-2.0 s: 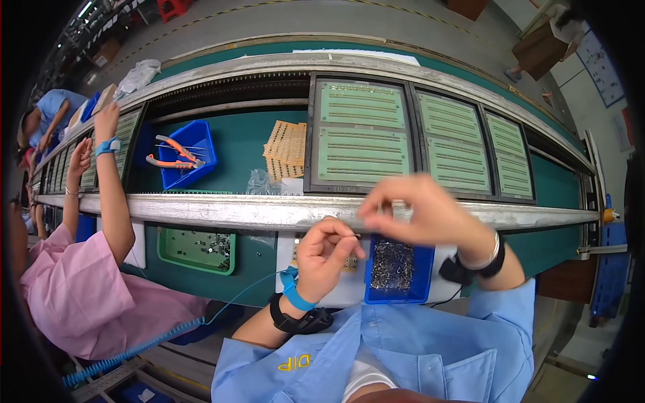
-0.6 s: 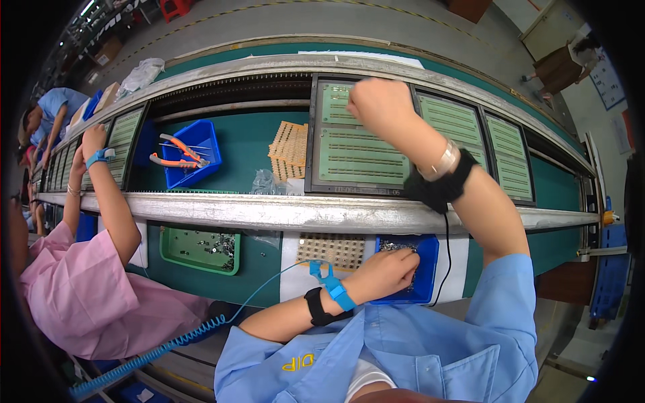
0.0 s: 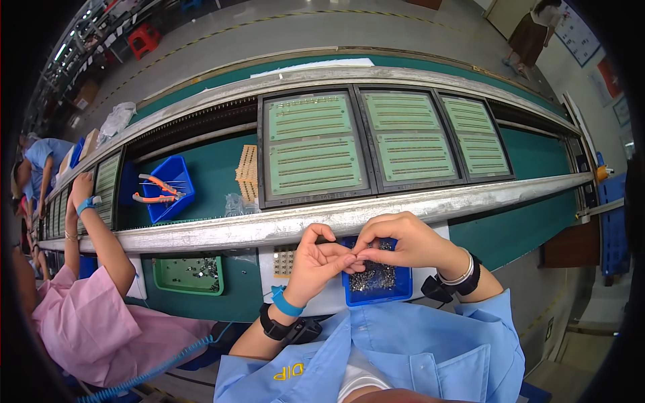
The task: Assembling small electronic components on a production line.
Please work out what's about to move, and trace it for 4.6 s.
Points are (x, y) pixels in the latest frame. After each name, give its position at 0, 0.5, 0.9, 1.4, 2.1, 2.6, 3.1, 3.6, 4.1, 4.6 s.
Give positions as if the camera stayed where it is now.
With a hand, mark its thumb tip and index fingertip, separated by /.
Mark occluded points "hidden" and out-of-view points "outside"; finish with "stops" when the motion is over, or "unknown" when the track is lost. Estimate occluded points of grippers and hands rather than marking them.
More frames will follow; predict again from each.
black carrier with green circuit boards: (311, 144) (311, 144) (311, 144) (300, 143) (255, 154) (179, 169) stops
black carrier with green circuit boards: (407, 137) (407, 137) (407, 137) (407, 137) (407, 137) (407, 137) (381, 138) (372, 139) stops
black carrier with green circuit boards: (475, 137) (475, 137) (475, 137) (475, 137) (475, 137) (473, 134) (457, 134) (450, 135) stops
left hand: (347, 254)/(333, 237) (323, 234)/(319, 229) (272, 194)/(266, 192) (273, 196)/(267, 193) (225, 202)/(217, 199) (150, 201)/(145, 204) (384, 278)/(390, 265) (382, 277)/(383, 270) (388, 252)/(397, 248) (389, 253)/(396, 248)
right hand: (364, 260)/(361, 252) (329, 130)/(334, 126) (289, 113)/(294, 109) (288, 114)/(293, 108) (398, 171)/(399, 166) (471, 171)/(472, 161) (449, 178)/(447, 166) (412, 246)/(409, 238) (401, 260)/(398, 252) (399, 254)/(397, 245)

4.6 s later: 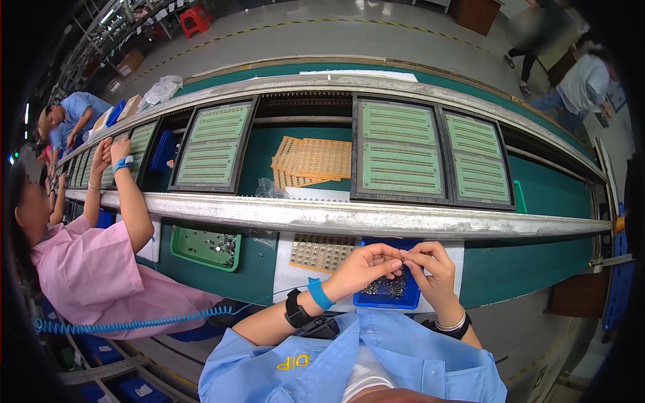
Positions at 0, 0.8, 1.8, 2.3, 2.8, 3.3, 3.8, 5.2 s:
handful of small metal components: (399, 262) (399, 263) (392, 259) (393, 261) (393, 261) (388, 264) stops

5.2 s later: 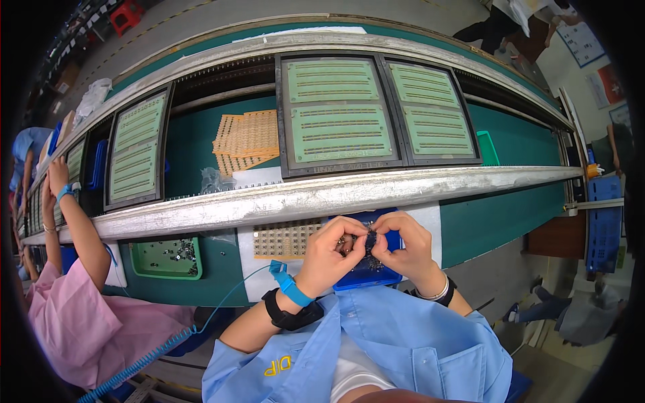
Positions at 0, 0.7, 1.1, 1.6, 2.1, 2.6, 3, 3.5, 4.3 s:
left hand: (363, 241)/(361, 234) (364, 252)/(367, 245) (361, 251)/(362, 246) (366, 246)/(364, 243) (363, 240)/(367, 233) (366, 246)/(372, 238) (362, 233)/(367, 219) (365, 230)/(371, 214) (374, 240)/(391, 233)
right hand: (379, 236)/(383, 231) (379, 245)/(385, 233) (376, 243)/(376, 232) (381, 246)/(380, 241) (300, 68)/(305, 63) (301, 64)/(306, 57) (373, 237)/(376, 233) (378, 236)/(382, 232) (301, 66)/(304, 67)

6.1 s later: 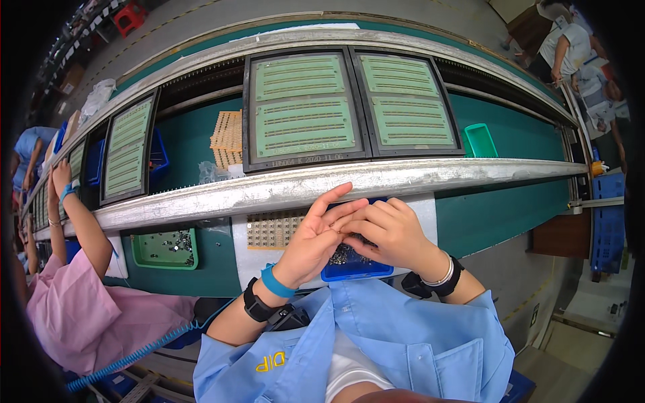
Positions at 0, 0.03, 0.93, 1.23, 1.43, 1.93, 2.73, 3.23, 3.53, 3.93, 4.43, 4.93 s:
left hand: (342, 234)/(348, 185) (342, 233)/(348, 185) (344, 225)/(351, 220) (350, 233)/(358, 220) (353, 230)/(360, 220) (356, 231)/(364, 219) (351, 230)/(355, 219) (342, 222)/(349, 210) (342, 218)/(352, 203) (344, 223)/(353, 204) (345, 227)/(354, 203) (342, 233)/(347, 204)
right hand: (352, 238)/(351, 230) (352, 238)/(351, 229) (361, 222)/(364, 217) (305, 73)/(311, 70) (285, 58)/(293, 57) (282, 59)/(288, 56) (382, 156)/(377, 119) (354, 236)/(357, 229) (355, 225)/(359, 220) (369, 204)/(372, 202) (382, 197)/(382, 188) (360, 242)/(354, 232)

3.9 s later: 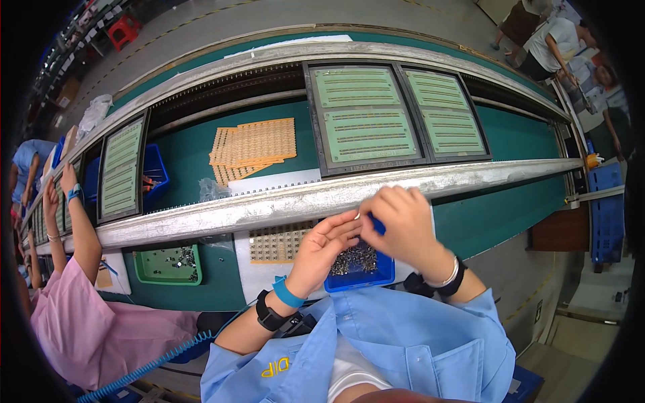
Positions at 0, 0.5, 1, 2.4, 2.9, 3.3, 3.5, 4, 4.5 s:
left hand: (346, 234)/(353, 216) (346, 239)/(354, 215) (343, 245)/(347, 216) (349, 244)/(360, 232) (347, 244)/(361, 231) (341, 245)/(355, 226) (331, 253)/(345, 220) (331, 248)/(344, 212) (332, 234)/(340, 227)
right hand: (369, 216)/(372, 213) (382, 208)/(381, 200) (361, 253)/(356, 243) (341, 84)/(344, 82) (325, 73)/(330, 71) (323, 104)/(324, 100) (343, 260)/(345, 253) (353, 254)/(344, 251) (355, 233)/(350, 228)

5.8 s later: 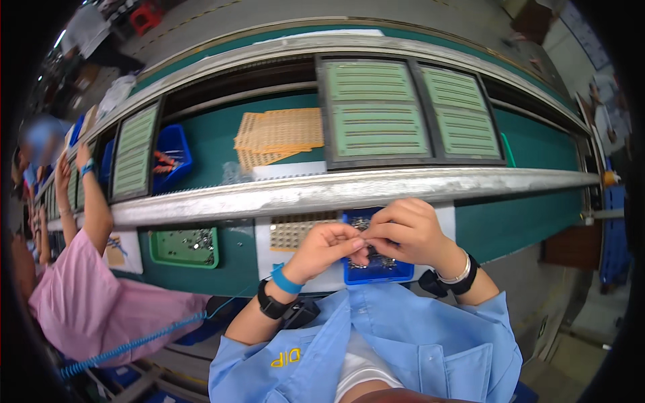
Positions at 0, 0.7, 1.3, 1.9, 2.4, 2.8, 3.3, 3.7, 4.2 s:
left hand: (357, 240)/(366, 240) (363, 240)/(372, 241) (361, 237)/(370, 243) (359, 237)/(366, 242) (359, 237)/(366, 242) (360, 241)/(368, 243) (343, 233)/(355, 238) (350, 230)/(362, 235) (388, 257)/(392, 245)
right hand: (375, 239)/(375, 234) (352, 67)/(357, 63) (348, 64)/(352, 61) (348, 63)/(348, 64) (349, 65)/(346, 63) (346, 64)/(344, 62) (340, 130)/(339, 122) (362, 234)/(363, 224) (356, 91)/(360, 86)

